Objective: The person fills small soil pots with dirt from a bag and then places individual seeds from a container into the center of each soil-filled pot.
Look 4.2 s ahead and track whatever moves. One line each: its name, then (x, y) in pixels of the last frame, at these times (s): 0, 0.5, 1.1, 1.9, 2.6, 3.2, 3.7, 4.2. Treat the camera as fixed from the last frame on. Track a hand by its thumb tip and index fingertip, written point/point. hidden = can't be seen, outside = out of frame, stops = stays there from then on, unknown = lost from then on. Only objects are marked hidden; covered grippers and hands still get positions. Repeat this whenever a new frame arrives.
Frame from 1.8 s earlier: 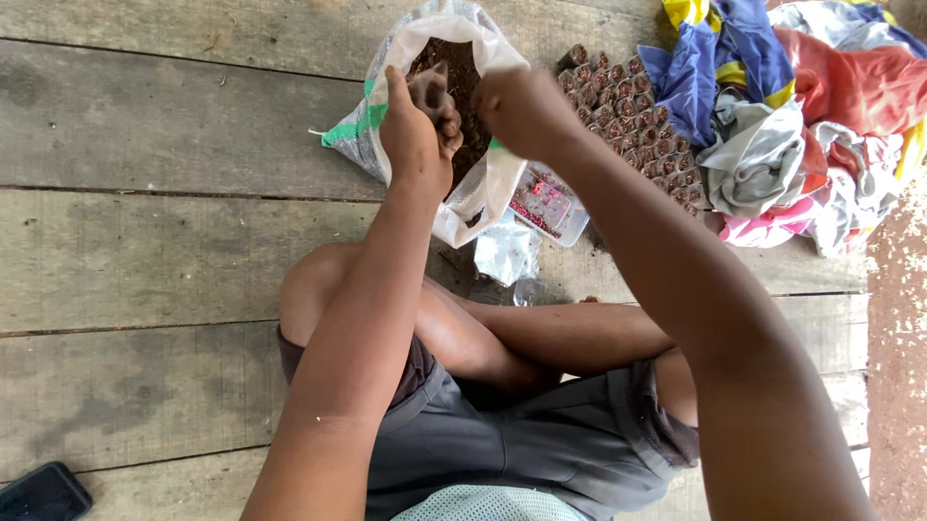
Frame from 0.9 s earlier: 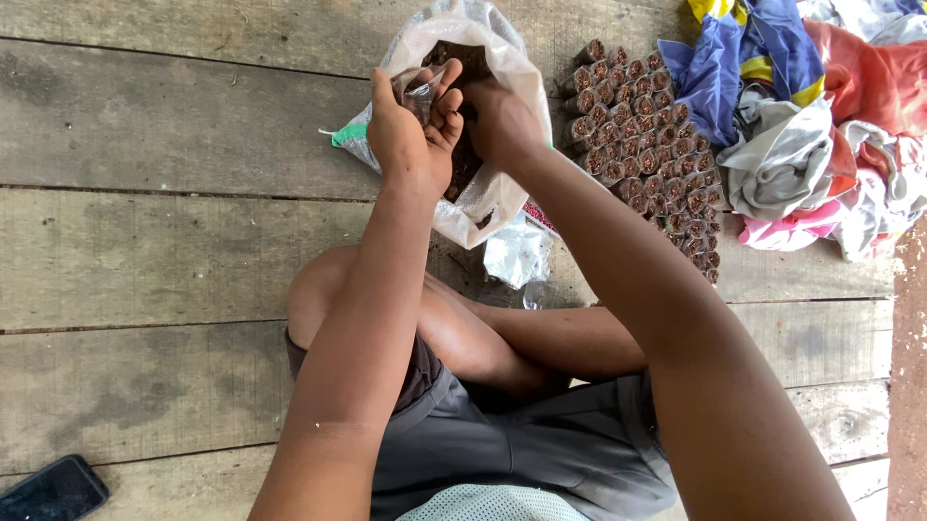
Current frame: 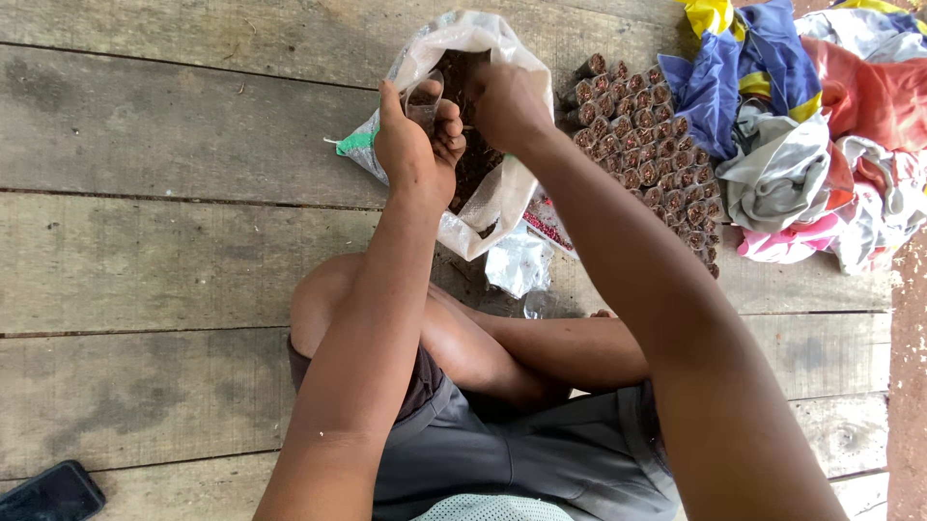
small clear plastic soil pot: (423, 106) (423, 109) (444, 121) (460, 131) (462, 132) (465, 127) (462, 131) (457, 120)
left hand: (382, 85)/(437, 89) (383, 89)/(437, 94) (406, 92)/(452, 110) (420, 99)/(468, 122) (422, 102)/(477, 128) (424, 100)/(467, 133) (423, 99)/(476, 120) (415, 93)/(460, 122)
right hand: (490, 96)/(467, 98) (467, 133)/(475, 121) (479, 112)/(476, 107) (485, 104)/(465, 104) (488, 108)/(464, 110) (485, 92)/(459, 92) (485, 118)/(463, 118) (480, 70)/(474, 74)

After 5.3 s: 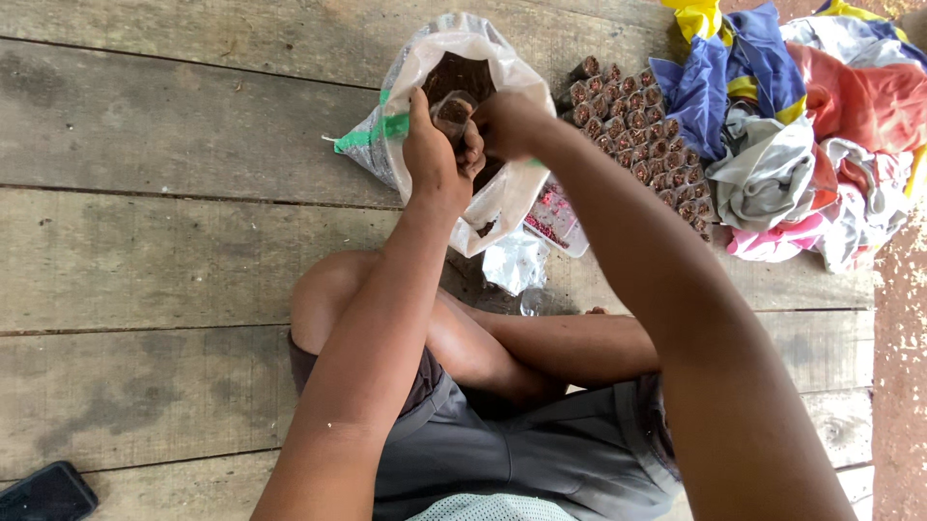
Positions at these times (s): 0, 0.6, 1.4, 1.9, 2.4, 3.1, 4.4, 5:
left hand: (415, 88)/(468, 110) (415, 96)/(472, 120) (420, 95)/(474, 129) (422, 93)/(473, 123) (422, 89)/(470, 124) (422, 88)/(469, 124) (414, 85)/(458, 123) (427, 80)/(459, 130)
right hand: (485, 139)/(477, 139) (489, 92)/(475, 84) (492, 105)/(467, 101) (484, 97)/(466, 94) (489, 94)/(464, 87) (452, 79)/(480, 91) (536, 7)/outside (464, 115)/(452, 112)

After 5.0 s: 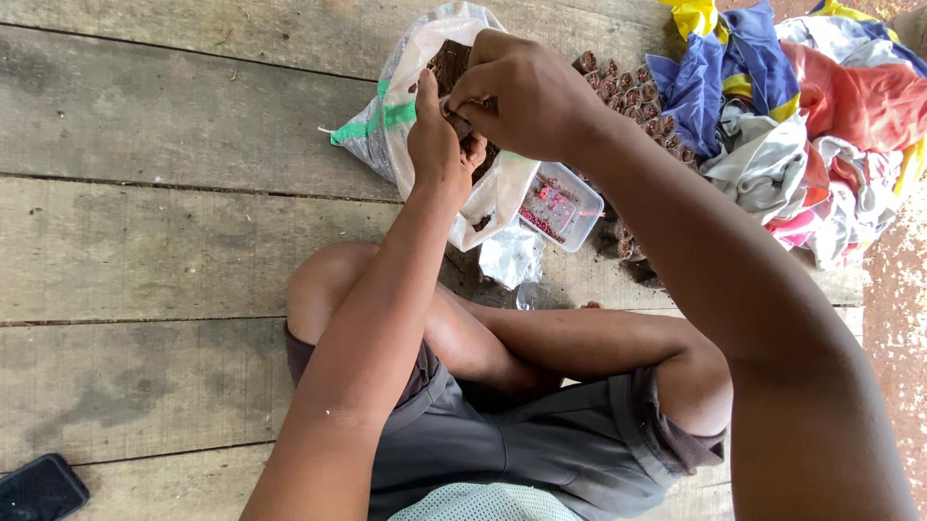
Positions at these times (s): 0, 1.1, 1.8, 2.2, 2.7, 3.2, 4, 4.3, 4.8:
left hand: (424, 72)/(457, 122) (432, 74)/(461, 114) (419, 76)/(461, 142) (423, 78)/(459, 126) (428, 75)/(461, 122) (429, 76)/(463, 128) (434, 77)/(466, 132) (437, 78)/(464, 130) (459, 81)/(473, 121)
right hand: (462, 106)/(450, 104) (467, 126)/(466, 122) outside (470, 121)/(459, 110) (482, 114)/(455, 109) (479, 110)/(461, 102) (473, 97)/(471, 96) (481, 95)/(455, 100) (493, 83)/(482, 82)

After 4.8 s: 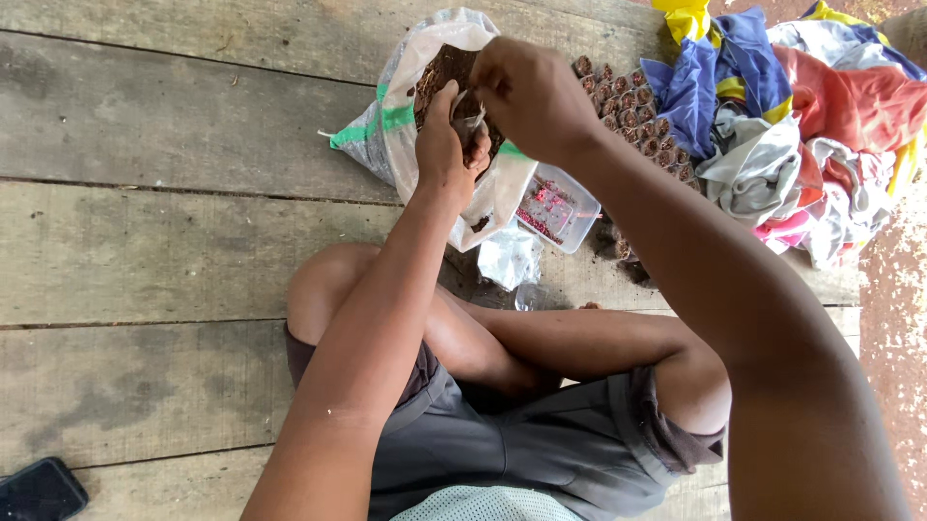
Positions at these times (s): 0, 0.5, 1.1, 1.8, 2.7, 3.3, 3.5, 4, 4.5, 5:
small clear plastic soil pot: (466, 117) (454, 119) (433, 103) (438, 113) (454, 122) (455, 125) (456, 122) (465, 121) (481, 119) (522, 122)
left hand: (454, 84)/(468, 123) (435, 83)/(454, 119) (397, 76)/(428, 80) (402, 84)/(435, 97) (415, 92)/(444, 102) (418, 89)/(466, 107) (427, 97)/(473, 109) (423, 91)/(468, 129) (425, 84)/(491, 96) (526, 153)/(517, 105)
right hand: (487, 85)/(477, 85) (488, 105)/(450, 116) (483, 142)/(470, 154) (468, 130)/(463, 122) (479, 96)/(456, 95) (475, 114)/(457, 120) (484, 106)/(470, 114) (497, 102)/(478, 96) (520, 114)/(503, 116) (552, 121)/(548, 116)

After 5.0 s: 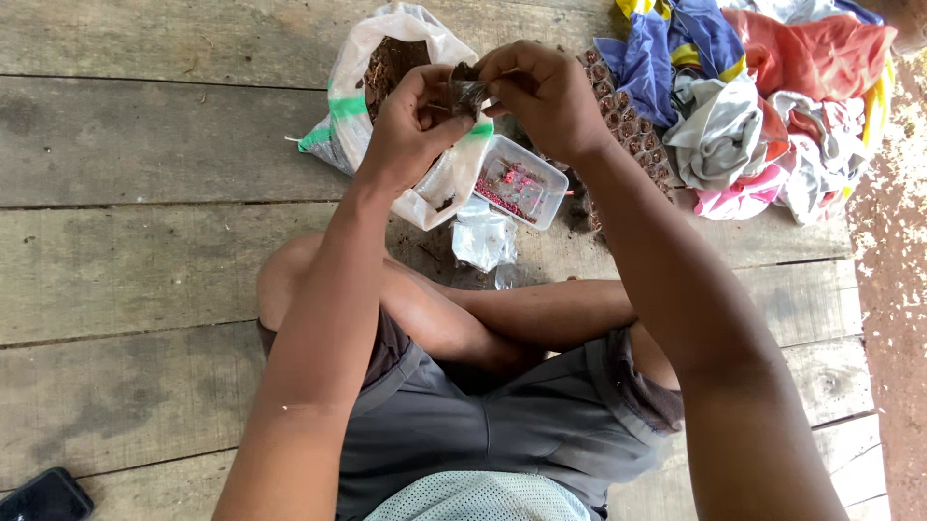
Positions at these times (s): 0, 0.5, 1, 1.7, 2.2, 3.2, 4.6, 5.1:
small clear plastic soil pot: (463, 93) (460, 96) (433, 100) (421, 111) (422, 107) (403, 90) (403, 98) (399, 102)
left hand: (472, 122)/(459, 77) (479, 128)/(468, 89) (444, 120)/(441, 92) (438, 131)/(435, 100) (442, 125)/(435, 98) (418, 111)/(408, 76) (413, 121)/(405, 95) (417, 118)/(410, 94)
right hand: (492, 88)/(485, 82) (488, 78)/(478, 69) (467, 77)/(435, 77) (454, 98)/(424, 87) (458, 85)/(437, 86) (440, 141)/(439, 148) (420, 66)/(411, 61) (432, 86)/(399, 96)

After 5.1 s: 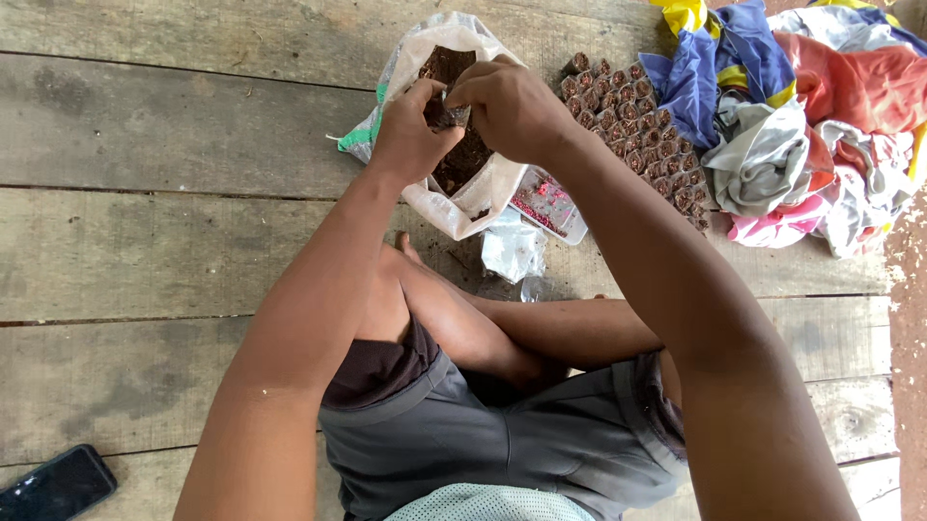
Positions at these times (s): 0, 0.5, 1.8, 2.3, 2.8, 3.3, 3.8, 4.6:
small clear plastic soil pot: (445, 110) (459, 111) (465, 116) (470, 117) (486, 125) (561, 168) (582, 180) (563, 176)
left hand: (460, 127)/(455, 102) (476, 129)/(467, 97) (484, 133)/(479, 96) (485, 135)/(482, 101) (497, 151)/(494, 111) (552, 197)/(560, 138) (592, 203)/(600, 172) (567, 196)/(576, 167)
right hand: (480, 97)/(446, 104) (505, 104)/(475, 89) (504, 119)/(481, 78) (514, 120)/(490, 98) (524, 121)/(517, 121) (592, 166)/(588, 167) (615, 184)/(610, 178) (566, 209)/(561, 224)

